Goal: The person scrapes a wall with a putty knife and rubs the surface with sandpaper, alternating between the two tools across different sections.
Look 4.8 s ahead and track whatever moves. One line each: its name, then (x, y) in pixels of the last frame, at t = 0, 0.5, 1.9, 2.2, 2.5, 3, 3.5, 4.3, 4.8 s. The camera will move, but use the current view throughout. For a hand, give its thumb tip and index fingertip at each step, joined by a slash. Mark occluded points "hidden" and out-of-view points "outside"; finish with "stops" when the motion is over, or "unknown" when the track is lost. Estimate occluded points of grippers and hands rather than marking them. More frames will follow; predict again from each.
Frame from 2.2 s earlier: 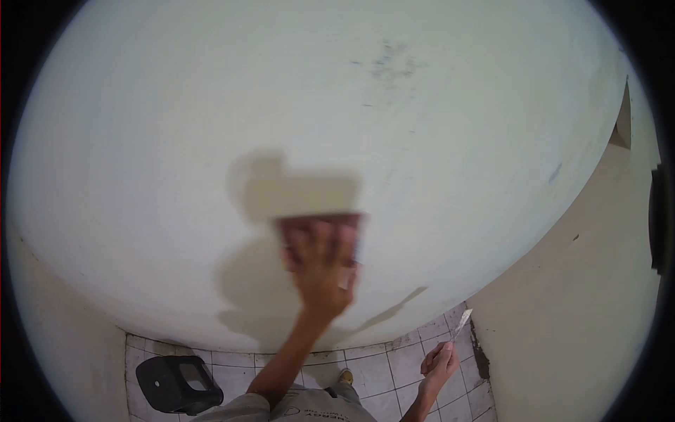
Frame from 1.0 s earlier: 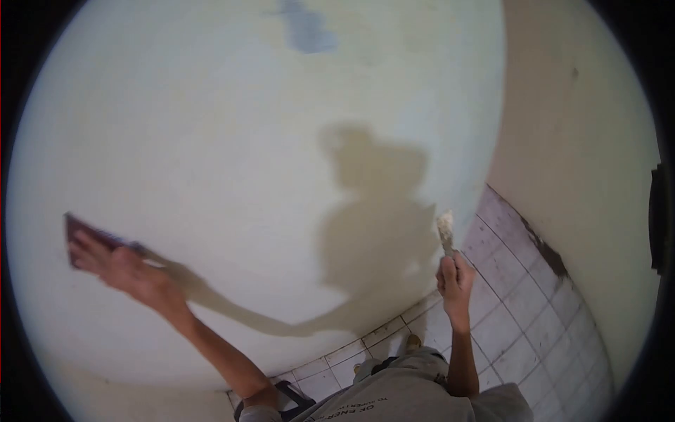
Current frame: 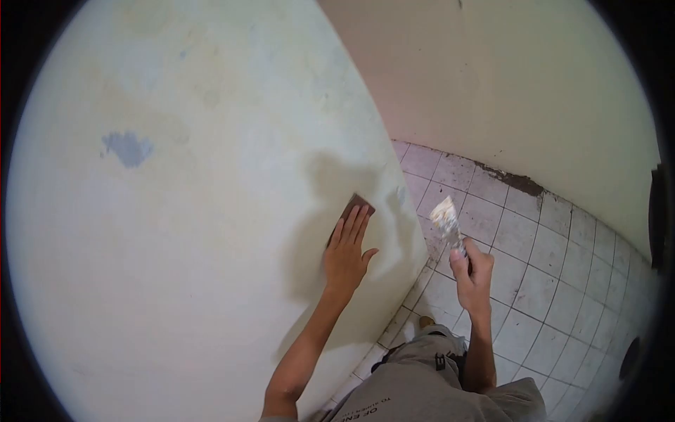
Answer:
reddish-brown sandpaper sheet: (352, 218) (335, 151) (369, 254) (374, 265) (374, 320) (419, 389) outside outside hidden
metal putty knife: (454, 236) (502, 245) (395, 228) (401, 236) (394, 271) (425, 306) (491, 394) outside hidden
left hand: (377, 253)/(368, 212) (365, 181)/(352, 135) (381, 287)/(378, 269) (375, 313)/(365, 297) (374, 362)/(368, 357) (455, 391)/(448, 389) (495, 412)/(484, 410) outside unknown
right hand: (457, 248)/(461, 263) (497, 257)/(499, 271) (381, 245)/(385, 241) (393, 257)/(397, 255) (389, 295)/(389, 291) (401, 333)/(401, 336) (500, 401)/(495, 405) outside unknown

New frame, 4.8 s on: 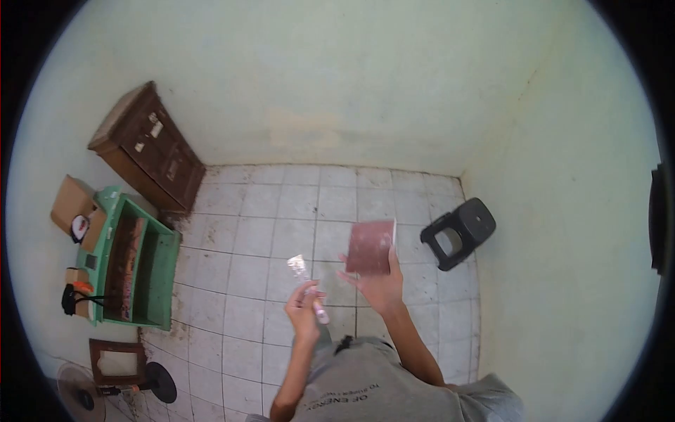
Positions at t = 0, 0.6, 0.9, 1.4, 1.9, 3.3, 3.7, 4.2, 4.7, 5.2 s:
reddish-brown sandpaper sheet: (370, 247) (324, 144) (355, 97) (371, 48) outside (361, 32) (419, 11) (385, 17) (331, 30) (317, 35)
metal putty knife: (309, 287) (265, 250) (265, 158) (305, 87) (287, 46) (335, 31) (333, 29) (301, 30) (283, 28) (281, 31)
left hand: (317, 293)/(316, 287) (262, 253)/(265, 249) (265, 163)/(267, 161) (307, 89)/(309, 89) (288, 48)/(289, 50) (338, 32)/(338, 34) (335, 31)/(334, 34) (304, 30)/(303, 34) (283, 28)/(287, 31) (280, 31)/(285, 34)
right hand: (397, 249)/(365, 239) (350, 146)/(321, 142) (371, 98)/(353, 95) (366, 48)/(382, 48) outside (351, 34)/(358, 24) (412, 10)/(425, 12) (378, 17)/(391, 17) (317, 38)/(321, 27) (302, 44)/(305, 34)

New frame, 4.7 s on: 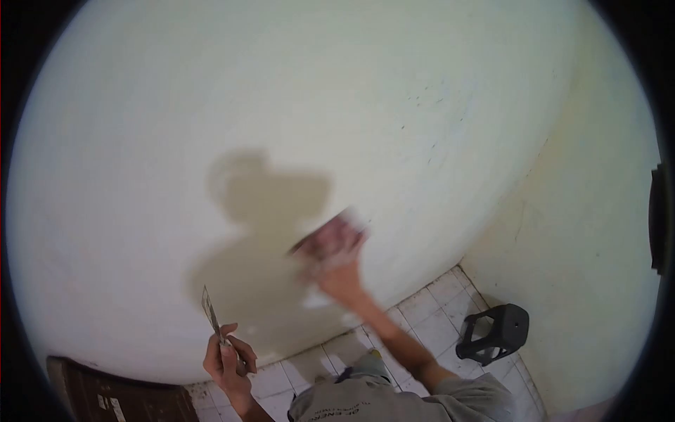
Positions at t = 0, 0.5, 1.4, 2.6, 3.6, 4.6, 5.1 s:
reddish-brown sandpaper sheet: (330, 242) (294, 265) (468, 132) (377, 202) (445, 201) (435, 221) (435, 242)
metal putty knife: (216, 327) (217, 339) (213, 355) (232, 334) (358, 283) (385, 272) (382, 282)
left hand: (221, 340)/(233, 325) (221, 353)/(232, 336) (217, 366)/(221, 354) (238, 343)/(246, 331) (365, 287)/(364, 292) (395, 276)/(384, 272) (391, 286)/(381, 283)
right hand: (298, 273)/(299, 240) (268, 302)/(263, 272) (452, 137)/(476, 121) (347, 238)/(354, 200) (409, 218)/(441, 196) (420, 236)/(426, 220) (438, 232)/(441, 234)

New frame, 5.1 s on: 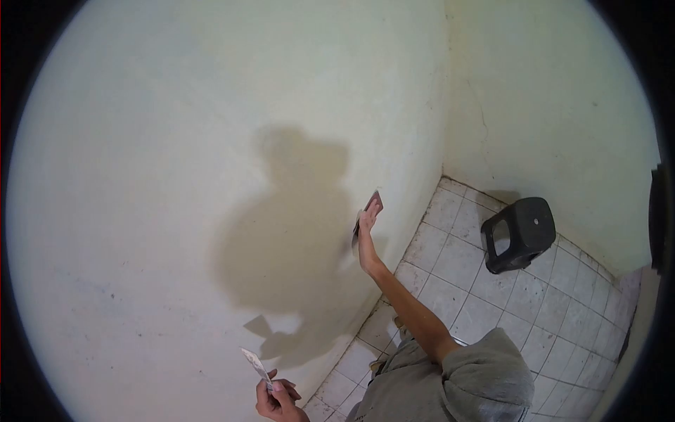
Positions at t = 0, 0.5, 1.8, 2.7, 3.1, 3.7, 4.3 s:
reddish-brown sandpaper sheet: (368, 216) (210, 336) outside (112, 414) hidden hidden hidden
metal putty knife: (265, 378) (254, 400) outside outside outside outside outside
left hand: (275, 381)/(272, 371) (263, 407)/(258, 400) outside outside outside outside outside
right hand: (362, 206)/(374, 198) (222, 364)/(192, 348) outside (138, 420)/(119, 421) unknown

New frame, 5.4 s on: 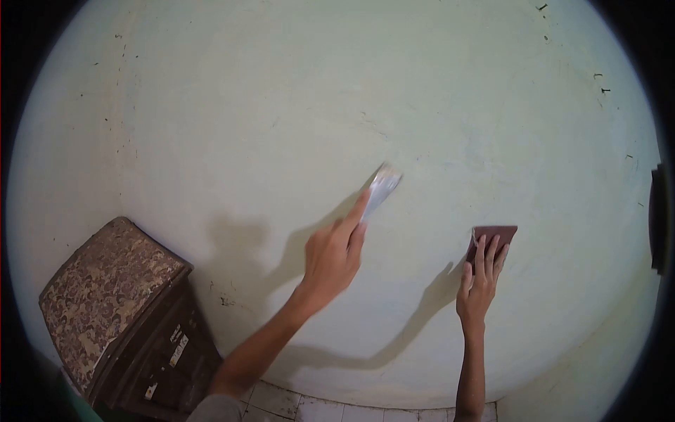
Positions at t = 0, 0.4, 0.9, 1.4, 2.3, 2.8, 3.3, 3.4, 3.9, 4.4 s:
reddish-brown sandpaper sheet: (490, 247) (487, 259) (534, 233) (409, 282) (507, 323) (508, 348) (480, 356) (509, 350) (500, 343) (560, 311)
metal putty knife: (370, 205) (386, 183) (315, 352) (262, 361) (301, 356) (427, 351) (462, 363) (460, 361) (470, 365) (421, 348)
left hand: (358, 225)/(364, 191) (381, 203)/(378, 167) (318, 363)/(313, 343) (263, 378)/(265, 372) (300, 373)/(303, 369) (431, 360)/(423, 358) (465, 367)/(457, 367) (464, 366)/(455, 365) (473, 372)/(464, 372) (424, 356)/(417, 355)
right hand: (468, 266)/(482, 239) (452, 276)/(479, 246) (516, 234)/(532, 216) (394, 302)/(399, 280) (490, 317)/(511, 318) (495, 346)/(509, 342) (467, 359)/(484, 351) (495, 350)/(513, 345) (484, 351)/(504, 338) (557, 308)/(562, 305)

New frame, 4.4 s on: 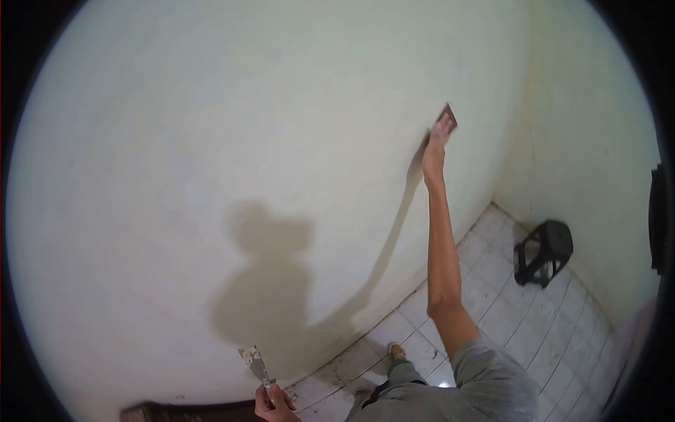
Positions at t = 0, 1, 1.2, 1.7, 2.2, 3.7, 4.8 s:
reddish-brown sandpaper sheet: (444, 123) (258, 291) (342, 113) (310, 275) (286, 279) (290, 269) (423, 184)
metal putty knife: (263, 377) (256, 387) (251, 393) (243, 395) (125, 351) (121, 343) (368, 276)
left hand: (268, 386)/(269, 382) (264, 397)/(271, 395) (266, 403)/(269, 401) (257, 404)/(259, 401) (136, 365)/(146, 359) (128, 353)/(150, 364) (381, 277)/(371, 283)
right hand: (433, 125)/(442, 111) (275, 316)/(244, 302) (336, 152)/(336, 90) (305, 309)/(293, 283) (283, 314)/(268, 285) (288, 303)/(271, 283) (405, 219)/(414, 181)

